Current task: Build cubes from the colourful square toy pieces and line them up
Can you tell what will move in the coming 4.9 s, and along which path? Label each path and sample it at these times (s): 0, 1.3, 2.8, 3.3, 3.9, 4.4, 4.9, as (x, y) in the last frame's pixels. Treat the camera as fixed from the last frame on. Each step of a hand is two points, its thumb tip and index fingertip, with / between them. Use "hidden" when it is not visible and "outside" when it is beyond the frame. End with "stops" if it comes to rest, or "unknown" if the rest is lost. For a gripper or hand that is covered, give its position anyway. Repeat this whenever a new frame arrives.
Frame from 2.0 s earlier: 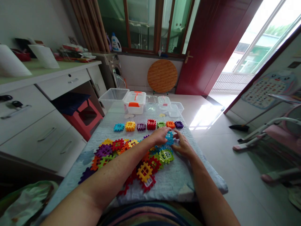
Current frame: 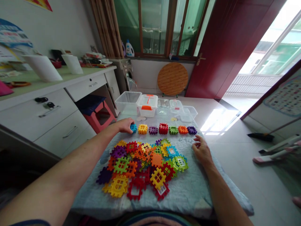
left hand: (131, 132)/(134, 127) (132, 134)/(134, 130) (118, 145)/(121, 142) (112, 144)/(118, 142) (115, 145)/(118, 143) stops
right hand: (193, 145)/(195, 136) (193, 145)/(194, 137) (191, 144)/(189, 141) (191, 144)/(189, 141) (190, 143)/(188, 141) (156, 165)/(157, 154) (153, 165)/(155, 157)

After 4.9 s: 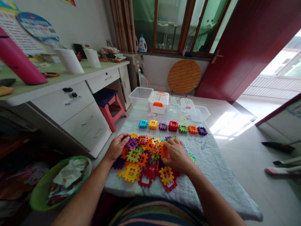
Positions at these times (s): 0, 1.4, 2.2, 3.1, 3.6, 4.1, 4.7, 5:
solid orange square piece: (165, 152) (190, 129) (194, 130) stops
blue piece with white window: (181, 149) (181, 149) (180, 148) (186, 138) (188, 143) (187, 144) (184, 146) (176, 146)
left hand: (130, 137)/(132, 137) (131, 140)/(131, 137) (128, 138)/(129, 135) (131, 139)/(131, 136) (139, 140)/(138, 134) (169, 147)/(172, 142) (184, 152)/(185, 149) (176, 151)/(177, 148)
right hand: (163, 159)/(165, 152) (192, 134)/(189, 129) (183, 150)/(181, 145) (190, 142)/(190, 140) (188, 142)/(189, 139) (188, 149)/(186, 139) (186, 150)/(184, 139) (190, 170)/(185, 152)

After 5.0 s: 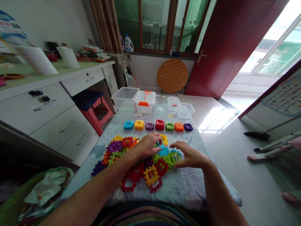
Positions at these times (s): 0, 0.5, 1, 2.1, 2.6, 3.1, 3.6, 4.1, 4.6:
lime piece with white window: (175, 157) (174, 154) (165, 139) (168, 141) (169, 137) (163, 135) (162, 136) (158, 133) (119, 124)
left hand: (160, 149)/(162, 147) (159, 152)/(161, 146) (168, 152)/(168, 138) (149, 148)/(155, 137) (154, 148)/(157, 140) (162, 144)/(163, 133) (167, 145)/(166, 133) (161, 141)/(160, 129) (117, 129)/(119, 120)
right hand: (175, 167)/(170, 149) (175, 162)/(171, 153) (165, 148)/(166, 137) (170, 147)/(169, 137) (168, 145)/(168, 134) (165, 143)/(169, 134) (166, 143)/(167, 135) (169, 140)/(169, 134) (175, 137)/(174, 135)

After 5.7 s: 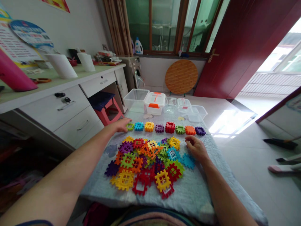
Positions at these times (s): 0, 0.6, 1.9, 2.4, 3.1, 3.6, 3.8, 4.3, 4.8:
yellow open frame piece: (174, 143) (174, 143) (188, 147) (194, 137) (188, 144) (185, 145) (184, 146) (185, 143) (177, 146)
yellow lattice piece: (174, 144) (174, 144) (183, 145) (184, 145) (183, 145) (183, 146) (183, 147) (184, 144) (176, 146)
left hand: (126, 131)/(132, 122) (134, 143)/(136, 136) (129, 138)/(130, 134) (128, 138)/(129, 134) (128, 139)/(129, 134) (129, 140)/(130, 135) (130, 139)/(130, 135) (143, 139)/(143, 131) (174, 153)/(176, 142)
right hand: (187, 142)/(185, 140) (178, 147)/(178, 139) (193, 150)/(188, 145) (197, 141)/(194, 138) (187, 149)/(186, 140) (188, 150)/(183, 140) (185, 151)/(182, 140) (185, 149)/(184, 136) (178, 151)/(179, 135)

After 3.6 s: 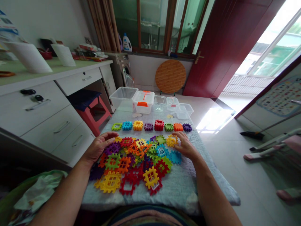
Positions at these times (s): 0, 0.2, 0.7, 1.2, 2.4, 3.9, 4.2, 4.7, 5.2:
yellow open frame piece: (172, 141) (172, 142) (172, 139) (165, 142) (138, 123) stops
yellow lattice piece: (171, 142) (171, 143) (172, 140) (164, 143) (138, 124) stops
red lattice piece: (127, 143) (127, 143) (127, 143) (127, 143) (127, 143) (127, 142) (128, 140) (149, 143) (160, 143)
left hand: (116, 139)/(117, 135) (116, 139)/(117, 135) (130, 138)/(130, 129) (162, 149)/(164, 138) (135, 128)/(138, 121) (124, 147)/(131, 135) (124, 146)/(131, 138) (149, 150)/(153, 137) (157, 151)/(160, 141)
right hand: (176, 145)/(171, 136) (173, 146)/(170, 137) (173, 145)/(172, 133) (166, 147)/(167, 132) (171, 142)/(171, 131) (171, 142)/(169, 134) (171, 143)/(169, 135) (165, 146)/(165, 136) (162, 149)/(161, 136)

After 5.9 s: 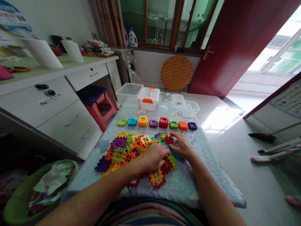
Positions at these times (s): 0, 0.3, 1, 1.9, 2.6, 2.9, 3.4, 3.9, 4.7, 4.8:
red lattice piece: (169, 140) (170, 139) (168, 142) (163, 146) (166, 117) stops
red lattice piece: (166, 164) (166, 156) (162, 148) (162, 148) (165, 119) stops
solid green square piece: (165, 137) (165, 137) (165, 137) (165, 137) (165, 137) (165, 137) (165, 137) (165, 137) (177, 142) (176, 142)
left hand: (164, 161)/(170, 157) (161, 154)/(166, 157) (140, 138)/(145, 134) (121, 133)/(120, 131) stops
right hand: (171, 144)/(169, 135) (171, 144)/(170, 135) (168, 148)/(165, 139) (163, 153)/(160, 141) (165, 122)/(164, 115) (164, 124)/(163, 115) (165, 124)/(164, 113) (178, 142)/(175, 139) (182, 135)/(180, 135) (182, 135)/(181, 134)

